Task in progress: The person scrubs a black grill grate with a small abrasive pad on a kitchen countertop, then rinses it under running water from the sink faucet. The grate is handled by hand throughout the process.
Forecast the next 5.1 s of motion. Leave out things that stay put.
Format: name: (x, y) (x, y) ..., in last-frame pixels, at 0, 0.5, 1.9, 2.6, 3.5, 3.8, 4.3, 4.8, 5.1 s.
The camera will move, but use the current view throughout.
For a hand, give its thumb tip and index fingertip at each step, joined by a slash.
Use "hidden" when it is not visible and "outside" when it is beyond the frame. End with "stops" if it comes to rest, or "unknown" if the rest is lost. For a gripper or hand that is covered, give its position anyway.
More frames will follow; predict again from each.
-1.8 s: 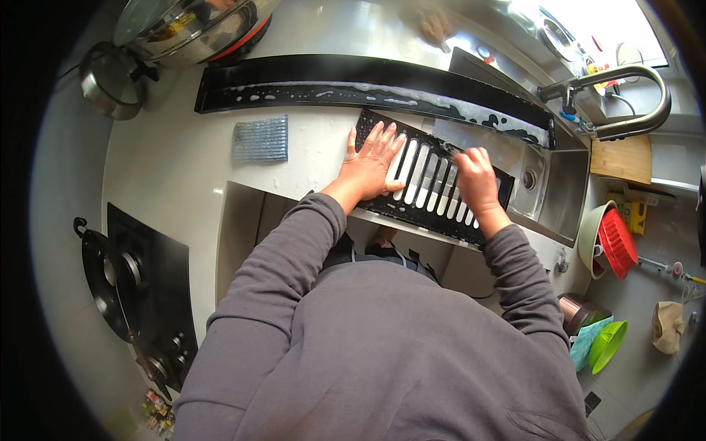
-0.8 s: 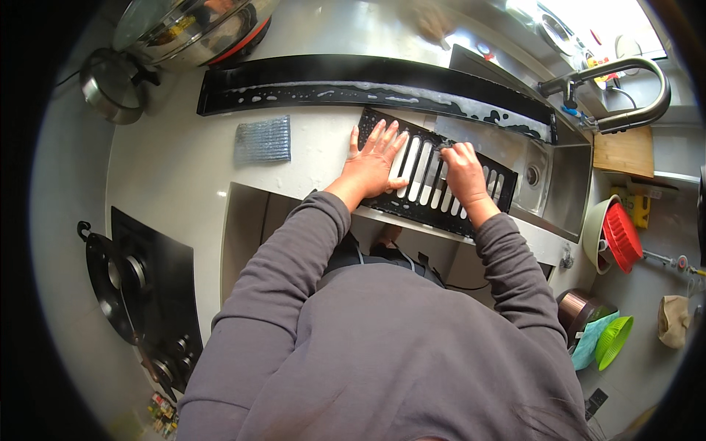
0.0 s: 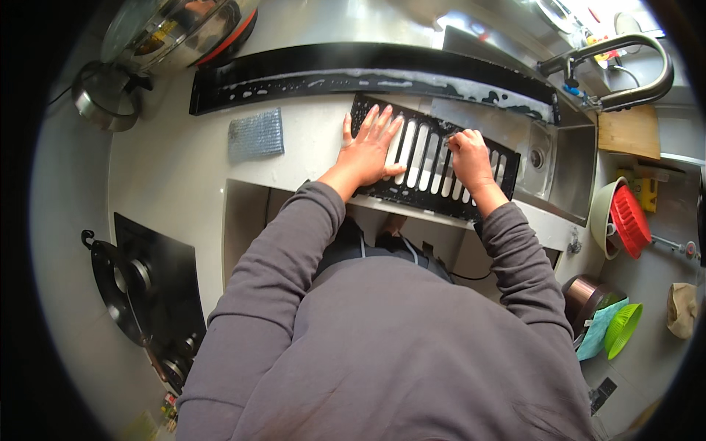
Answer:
small steel wool scrubber: (450, 142) (463, 143) hidden (461, 147) (459, 169) (470, 149) (466, 169) (454, 119) (463, 122)
right hand: (454, 147)/(454, 147) (463, 146)/(465, 145) (462, 151)/(463, 150) (461, 151)/(462, 152) (460, 170)/(463, 169) (469, 150)/(470, 150) (468, 166)/(469, 166) (453, 121)/(455, 122) (458, 124)/(460, 123)

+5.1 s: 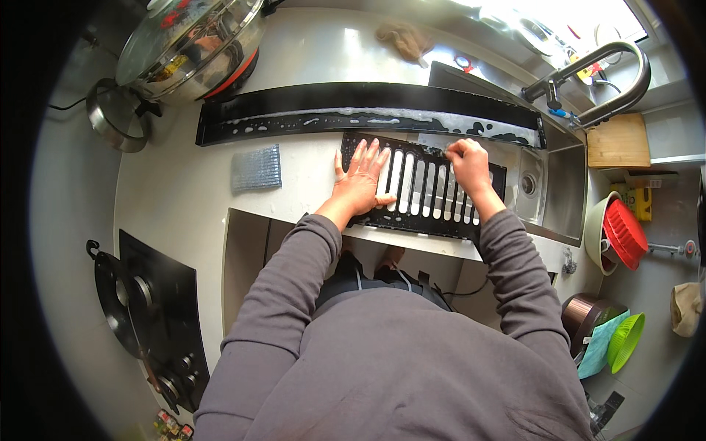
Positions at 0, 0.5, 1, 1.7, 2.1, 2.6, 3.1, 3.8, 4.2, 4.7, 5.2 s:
small steel wool scrubber: (451, 154) (458, 148) (445, 153) (464, 149) (418, 139) (426, 149) (417, 151) (449, 157) (436, 156) (424, 156) (425, 154)
right hand: (446, 156)/(448, 155) (456, 152)/(455, 150) (452, 153)/(450, 151) (462, 154)/(463, 150) (423, 144)/(424, 143) (431, 154)/(426, 151) (423, 156)/(418, 154) (442, 156)/(444, 154) (435, 153)/(436, 152) (424, 157)/(431, 154) (425, 155)/(426, 153)

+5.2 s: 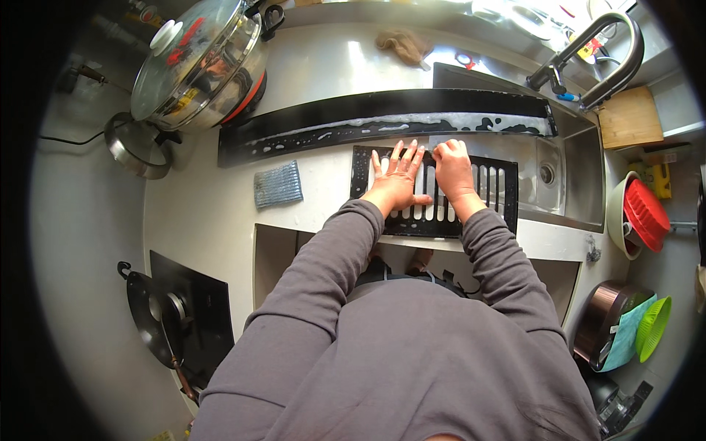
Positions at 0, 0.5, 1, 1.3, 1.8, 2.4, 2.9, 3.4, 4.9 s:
small steel wool scrubber: (437, 155) (463, 162) (456, 164) (470, 167) (455, 158) (456, 156) (462, 150) (462, 160) (452, 159)
right hand: (438, 156)/(438, 154) (459, 164)/(460, 163) (457, 163)/(459, 162) (467, 166)/(469, 166) (461, 158)/(461, 158) (459, 157)/(458, 157) (458, 146)/(461, 146) (461, 160)/(461, 149) (450, 162)/(449, 156)

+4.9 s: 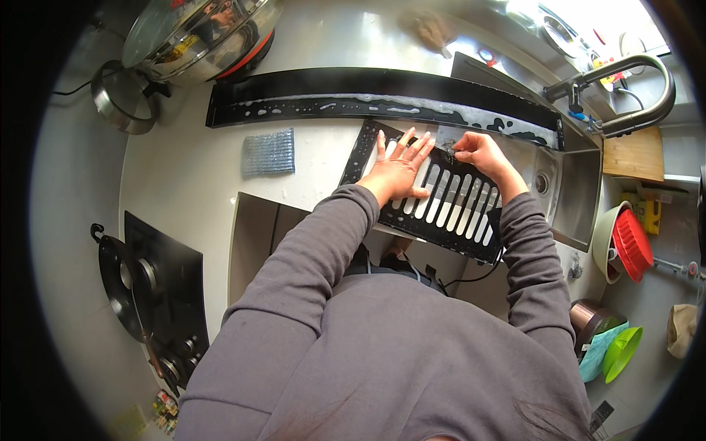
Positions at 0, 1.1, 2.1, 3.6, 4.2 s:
small steel wool scrubber: (456, 152) (458, 136) (449, 152) (437, 167) (453, 170)
right hand: (453, 156)/(453, 149) (448, 134)/(454, 134) (452, 153)/(454, 146) (447, 179)/(439, 169) (459, 176)/(453, 168)

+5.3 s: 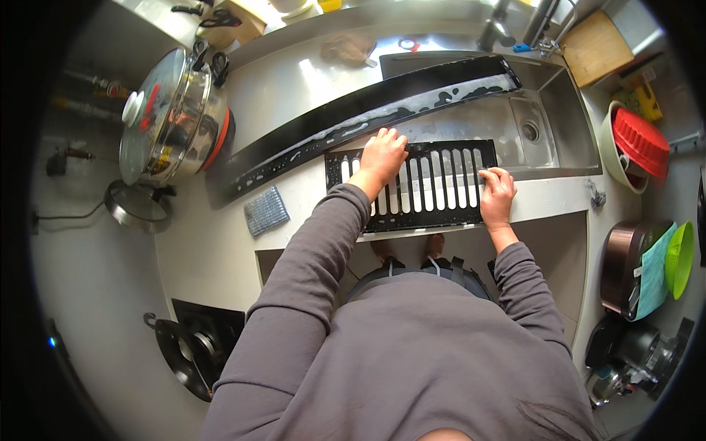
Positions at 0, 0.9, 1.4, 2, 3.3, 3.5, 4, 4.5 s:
black slotted metal grate: (415, 183) (420, 185) (418, 195) (419, 197) (412, 195) (412, 199) (414, 194) (414, 193)
small steel wool scrubber: (487, 180) (497, 171) (502, 165) (505, 166) (503, 169) stops
left hand: (404, 156)/(402, 143) (399, 153)/(403, 144) (390, 164)/(414, 154) (397, 167)/(410, 157) (404, 166)/(404, 158) (403, 165)/(407, 156) (394, 158)/(407, 154) (400, 159)/(410, 151)
right hand: (489, 180)/(483, 174) (489, 170)/(495, 163) (490, 170)/(498, 162) (493, 173)/(500, 164) stops

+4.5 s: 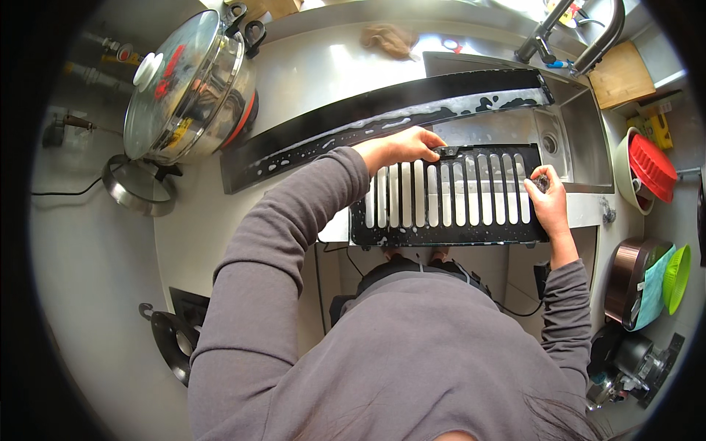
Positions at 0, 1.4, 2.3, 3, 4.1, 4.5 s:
small steel wool scrubber: (539, 183) (538, 188) (527, 191) (529, 189) (520, 193) (518, 193)
left hand: (439, 159)/(448, 152) (440, 161)/(447, 152) (433, 154)/(435, 159) (435, 159)/(435, 162) (428, 159)/(422, 159) (430, 158)/(420, 160)
right hand: (528, 182)/(535, 179) (527, 183)/(533, 182) (518, 187)/(525, 184) (524, 187)/(526, 184) (515, 190)/(517, 188) (514, 190)/(516, 188)

